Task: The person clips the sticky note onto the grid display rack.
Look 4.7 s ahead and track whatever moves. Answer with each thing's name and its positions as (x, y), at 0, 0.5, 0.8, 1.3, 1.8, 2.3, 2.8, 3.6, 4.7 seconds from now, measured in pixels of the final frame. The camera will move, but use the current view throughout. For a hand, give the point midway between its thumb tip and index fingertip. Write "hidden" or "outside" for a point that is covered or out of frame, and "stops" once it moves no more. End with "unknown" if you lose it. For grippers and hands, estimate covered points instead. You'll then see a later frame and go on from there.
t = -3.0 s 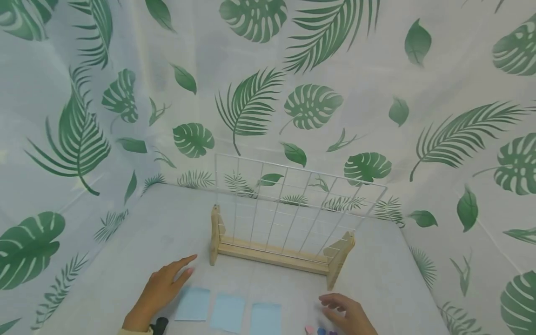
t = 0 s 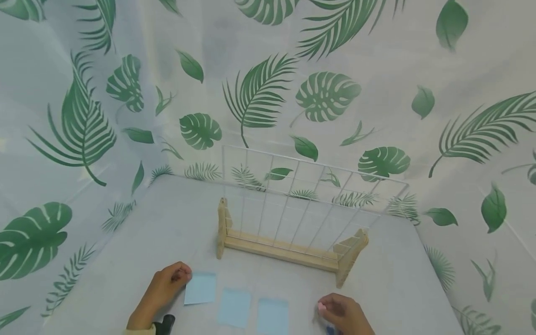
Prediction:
light blue sticky note: (200, 288) (201, 286) (201, 284) (202, 280) (206, 271) (213, 269) (214, 258) (216, 251) (226, 245)
pink heart clothespin: (321, 307) (322, 299) (322, 296) (324, 291) (326, 285) (324, 283) (324, 280) (317, 274) (316, 259)
left hand: (200, 274) (200, 272) (201, 270) (203, 265) (206, 255) (213, 252) (213, 241) (216, 233) (225, 227)
right hand: (326, 306) (328, 297) (329, 295) (330, 287) (331, 281) (329, 277) (330, 274) (326, 270) (324, 255)

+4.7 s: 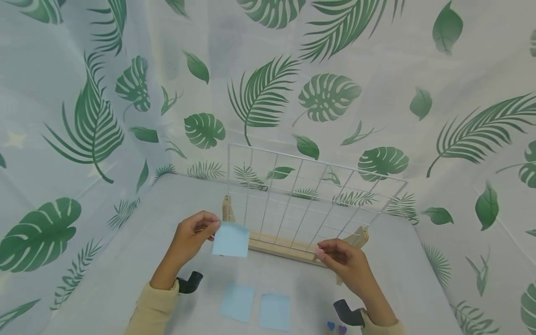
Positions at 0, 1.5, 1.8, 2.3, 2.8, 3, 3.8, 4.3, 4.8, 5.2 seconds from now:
light blue sticky note: (231, 240) (241, 223) (242, 219) (245, 216) (247, 210) (248, 208) (251, 202) (252, 201) (252, 197) (253, 194)
pink heart clothespin: (318, 254) (313, 241) (309, 237) (308, 231) (302, 226) (300, 223) (294, 214) (292, 208) (291, 203) (289, 197)
left hand: (229, 223) (239, 205) (240, 201) (244, 198) (246, 193) (246, 191) (249, 185) (250, 184) (250, 180) (251, 177)
right hand: (326, 251) (320, 238) (317, 235) (316, 228) (310, 224) (308, 222) (304, 213) (303, 209) (302, 202) (299, 196)

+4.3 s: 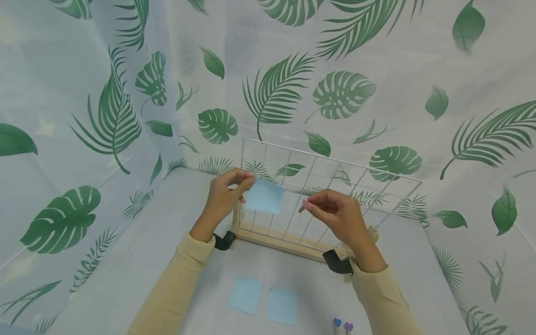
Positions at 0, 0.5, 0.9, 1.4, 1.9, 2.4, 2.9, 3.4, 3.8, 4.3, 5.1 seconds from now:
light blue sticky note: (265, 196) (265, 192) (266, 189) (268, 188) (271, 185) (269, 182) (272, 181) (272, 179) (270, 176) (271, 179) (273, 179)
pink heart clothespin: (304, 205) (303, 199) (301, 194) (299, 190) (292, 183) (287, 175) (284, 167) (279, 163) (275, 162) stops
left hand: (263, 179) (263, 176) (264, 173) (266, 171) (268, 167) (267, 165) (269, 163) (270, 162) (269, 162) (266, 163) (267, 178)
right hand: (315, 205) (315, 199) (312, 192) (309, 187) (303, 181) (299, 174) (297, 163) (288, 159) (286, 157) (294, 164) (300, 187)

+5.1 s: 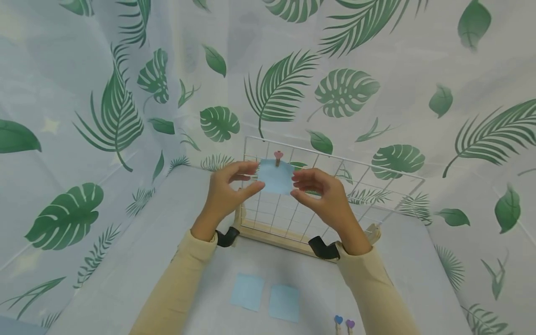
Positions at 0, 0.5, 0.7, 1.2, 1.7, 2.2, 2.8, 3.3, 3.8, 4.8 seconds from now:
left hand: (269, 176) (270, 190) (270, 195) (270, 207) (262, 220) (257, 229) (260, 240) (259, 248) (256, 256) (254, 265)
right hand: (302, 185) (308, 196) (312, 201) (326, 219) (336, 233) (343, 243) (351, 261) (353, 272) (356, 280) (356, 294)

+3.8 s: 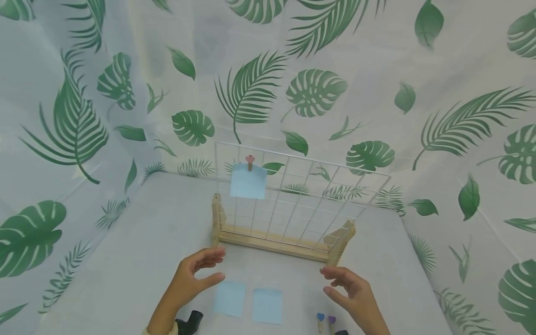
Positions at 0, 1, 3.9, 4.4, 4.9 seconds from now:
blue heart clothespin: (320, 320) (320, 320) hidden (326, 303) (333, 293)
left hand: (234, 261) (233, 269) (228, 283) (226, 279) (227, 274)
right hand: (332, 277) (334, 289) unknown

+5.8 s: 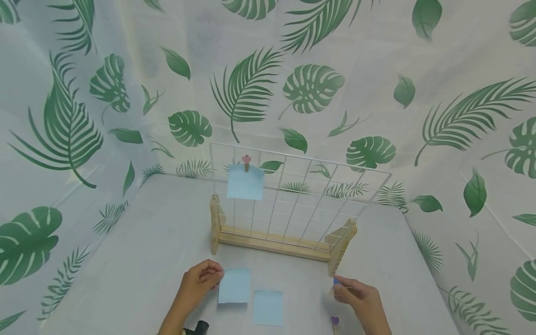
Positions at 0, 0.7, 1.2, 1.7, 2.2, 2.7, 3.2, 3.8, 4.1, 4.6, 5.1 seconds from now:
light blue sticky note: (234, 286) (238, 281) (241, 276) (243, 270) (246, 265) (249, 261) (251, 255) (256, 252) (258, 249) (261, 246) (265, 240)
blue heart clothespin: (336, 283) (334, 282) (331, 277) (331, 268) (328, 262) (326, 256) (325, 252) (321, 247) (319, 245) (316, 241) (315, 234)
left hand: (232, 271) (236, 265) (239, 259) (242, 253) (244, 248) (247, 244) (250, 238) (254, 234) (255, 233) (257, 229) (261, 223)
right hand: (343, 280) (342, 277) (340, 273) (339, 265) (337, 259) (335, 253) (333, 251) (331, 245) (328, 243) (325, 240) (326, 234)

